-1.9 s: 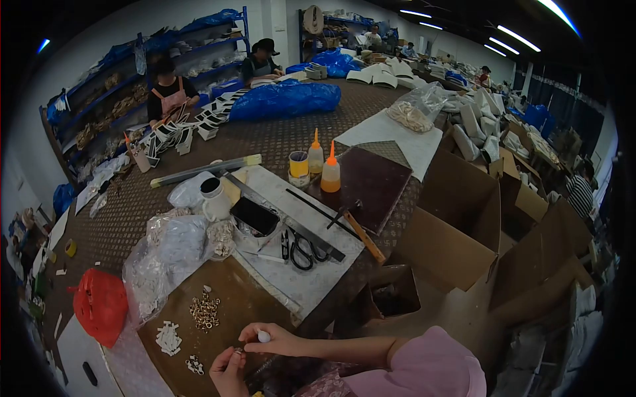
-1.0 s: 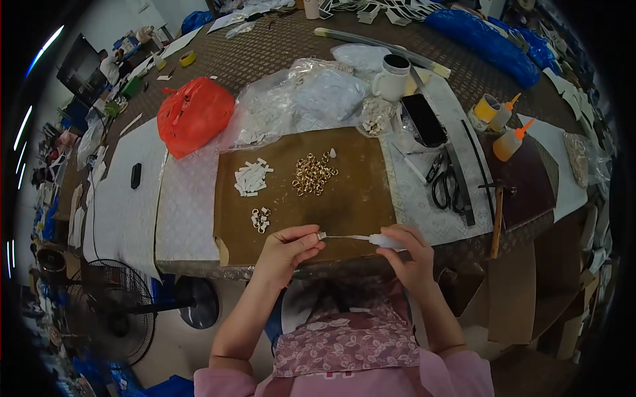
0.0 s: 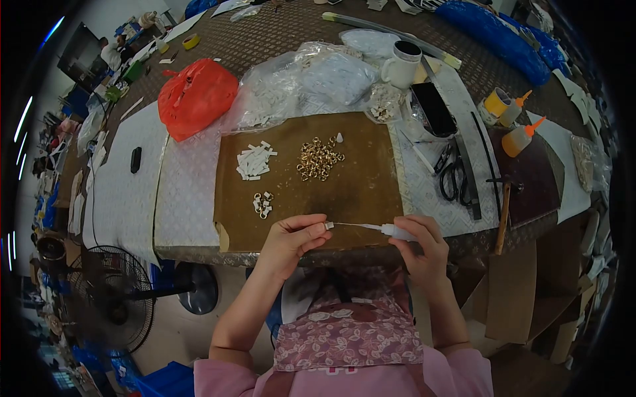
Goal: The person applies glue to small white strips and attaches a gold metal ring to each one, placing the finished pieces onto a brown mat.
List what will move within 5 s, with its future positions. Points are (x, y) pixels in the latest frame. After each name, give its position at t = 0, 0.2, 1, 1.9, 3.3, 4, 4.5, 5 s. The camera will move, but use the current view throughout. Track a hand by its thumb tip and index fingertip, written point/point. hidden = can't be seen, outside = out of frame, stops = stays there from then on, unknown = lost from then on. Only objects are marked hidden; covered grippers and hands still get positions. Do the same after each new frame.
small white glue bottle with needle tip: (396, 231) (394, 232) (398, 231) (412, 215) (380, 206) (365, 223) (368, 217) (373, 215)
white strip with gold ring: hidden hidden (329, 226) (330, 233) hidden (329, 214) (337, 212) (317, 210)
right hand: (396, 240)/(400, 223) (394, 240)/(398, 224) (396, 239)/(403, 221) (409, 224)/(412, 208) (359, 199)/(365, 197) (346, 223)/(346, 213) (350, 219)/(349, 213) (351, 214)/(350, 213)

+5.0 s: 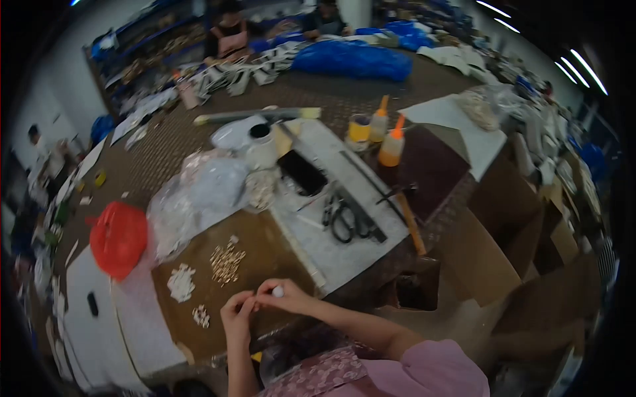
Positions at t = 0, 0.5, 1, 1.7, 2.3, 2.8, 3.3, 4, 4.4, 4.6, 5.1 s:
small white glue bottle with needle tip: (278, 292) (282, 282) (282, 282) (284, 280) (284, 281) (282, 281) (282, 283) (283, 286) (300, 295) (298, 296) (294, 298)
white strip with gold ring: (238, 305) (225, 308) (214, 311) stops
small white strip: hidden hidden hidden (258, 291) (256, 285) (255, 288) (257, 289) (253, 296) (246, 307) stops
gold metal ring: hidden hidden hidden hidden hidden (250, 291) hidden hidden (244, 305) stops
left hand: (250, 299)/(252, 295) (202, 288)/(200, 284) (186, 269)/(182, 268) (253, 304)/(257, 301) (214, 277)/(210, 276) (246, 293)/(248, 285) (252, 294)/(254, 285) (249, 300)/(248, 293) (240, 311)/(241, 303) stops
right hand: (260, 299)/(260, 298) (261, 288)/(259, 287) (261, 287)/(259, 287) (265, 282)/(262, 281) (263, 283)/(259, 279) (262, 286)/(259, 283) (262, 289)/(261, 284) (266, 296)/(265, 284) (298, 303)/(294, 288) (299, 301)/(292, 287) (296, 305)/(288, 291)

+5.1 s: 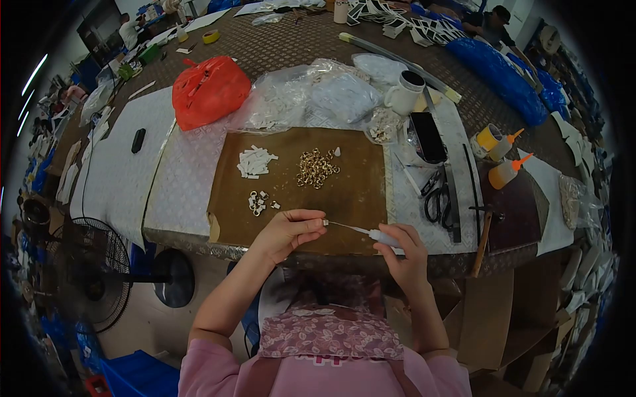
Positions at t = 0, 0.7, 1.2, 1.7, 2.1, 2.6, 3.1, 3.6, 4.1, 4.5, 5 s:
small white glue bottle with needle tip: (385, 238) (388, 239) (407, 234) (402, 233) (381, 211) (382, 205) (382, 209) (378, 210) stops
small white strip: (325, 222) (327, 223) (326, 227) (324, 230) hidden hidden hidden hidden (276, 201) stops
gold metal ring: (324, 220) hidden hidden hidden hidden (304, 218) hidden hidden hidden hidden hidden
left hand: (315, 221)/(321, 215) (317, 222)/(321, 215) (320, 226)/(323, 220) (318, 229)/(315, 221) (313, 227)/(298, 224) (311, 222)/(297, 227) (307, 229)/(299, 236) (283, 207)/(278, 208) (265, 173)/(265, 168) (265, 169)/(264, 166) (338, 201)/(338, 199)
right hand: (379, 245)/(385, 228) (382, 247)/(389, 229) (410, 237)/(406, 225) (409, 233)/(403, 220) (364, 206)/(372, 207) (366, 200)/(372, 200) (371, 198)/(365, 197) (363, 200)/(359, 203) (360, 202)/(361, 195) (356, 203)/(355, 201) (352, 210)/(352, 210)

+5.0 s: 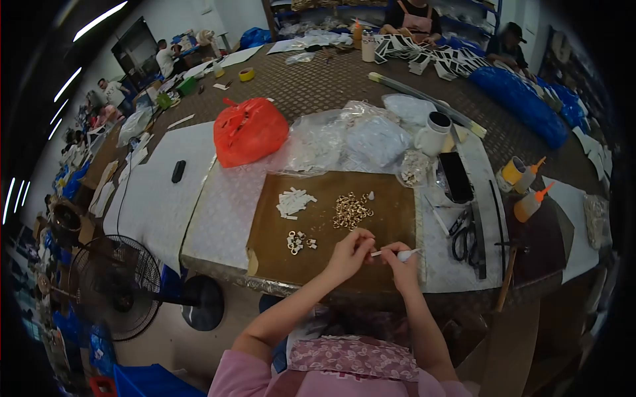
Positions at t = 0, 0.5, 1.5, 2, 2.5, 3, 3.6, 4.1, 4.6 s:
small white glue bottle with needle tip: (404, 255) (408, 253) (402, 269) (395, 277) (416, 270) (412, 280) (410, 279) (428, 259) (422, 258)
small white strip: (377, 253) (382, 243) (372, 265) (371, 272) (360, 259) (360, 268) (358, 268) (361, 271) (362, 272)
gold metal ring: hidden hidden (370, 265) (363, 262) (357, 259) (358, 268) (356, 268) (359, 271) hidden
left hand: (371, 244)/(371, 242) (343, 226)/(340, 223) (366, 265)/(371, 258) (365, 274)/(370, 266) (351, 258)/(354, 253) (351, 266)/(355, 259) (350, 266)/(354, 259) (354, 270)/(356, 263) (356, 271)/(357, 266)
right hand: (383, 252)/(384, 251) (389, 247)/(388, 242) (380, 266)/(379, 262) (375, 275)/(376, 272) (406, 278)/(411, 271) (404, 287)/(412, 269) (405, 287)/(410, 269) (424, 261)/(422, 253) (417, 261)/(417, 251)

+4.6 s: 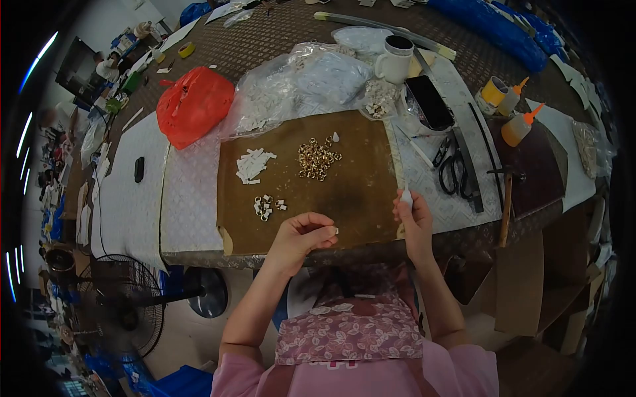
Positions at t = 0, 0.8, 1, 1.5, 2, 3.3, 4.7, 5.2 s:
small white glue bottle with needle tip: (406, 199) (394, 196) (396, 196) (394, 195) (392, 199) (381, 208) (392, 217) (390, 220)
left hand: (329, 230)/(329, 223) (313, 218)/(298, 230) (313, 217)/(299, 230) (315, 219)/(301, 231) (316, 223)/(300, 232) (343, 211)/(342, 205) (341, 217)/(345, 204) (338, 226)/(348, 213)
right hand: (401, 204)/(399, 192) (375, 190)/(381, 188) (375, 189)/(379, 185) (373, 189)/(377, 187) (368, 192)/(372, 188) (357, 203)/(355, 195) (367, 216)/(364, 210) (364, 223)/(361, 215)

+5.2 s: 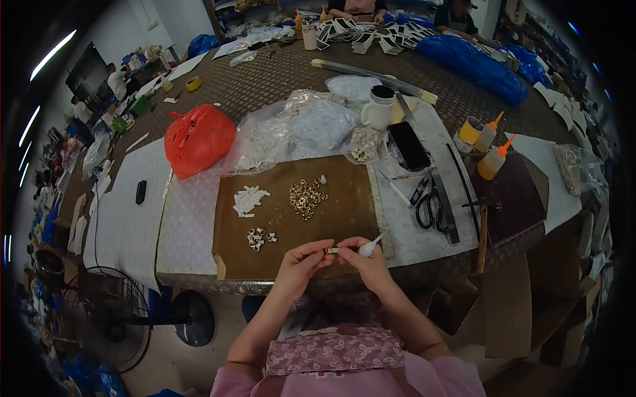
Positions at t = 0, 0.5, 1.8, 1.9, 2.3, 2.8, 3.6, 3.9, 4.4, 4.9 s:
small white glue bottle with needle tip: (367, 249) (364, 257) (373, 256) (372, 256) (371, 255) (373, 255) (379, 249) (383, 223) (376, 223) (368, 213)
small white strip: (333, 250) (335, 256) (315, 249) (315, 248) (316, 249) (316, 248) (318, 248) (320, 254) (320, 256) (312, 249)
gold metal ring: (327, 251) hidden (312, 249) (312, 248) (313, 249) (313, 248) (315, 249) (318, 254) (318, 257) (310, 249)
left hand: (321, 253)/(329, 242) (329, 258)/(332, 249) (306, 249)/(310, 242) (305, 249)/(309, 241) (307, 250)/(311, 242) (307, 249)/(311, 242) (309, 249)/(313, 243) (313, 255)/(315, 247) (314, 256)/(315, 249) (309, 252)/(300, 251)
right hand: (344, 251)/(341, 245) (340, 259)/(341, 255) (363, 265)/(368, 246) (364, 265)/(367, 246) (364, 264)/(368, 245) (365, 264)/(370, 244) (373, 254)/(376, 237) (383, 225)/(379, 216) (377, 225)/(373, 217) (370, 214)/(368, 205)

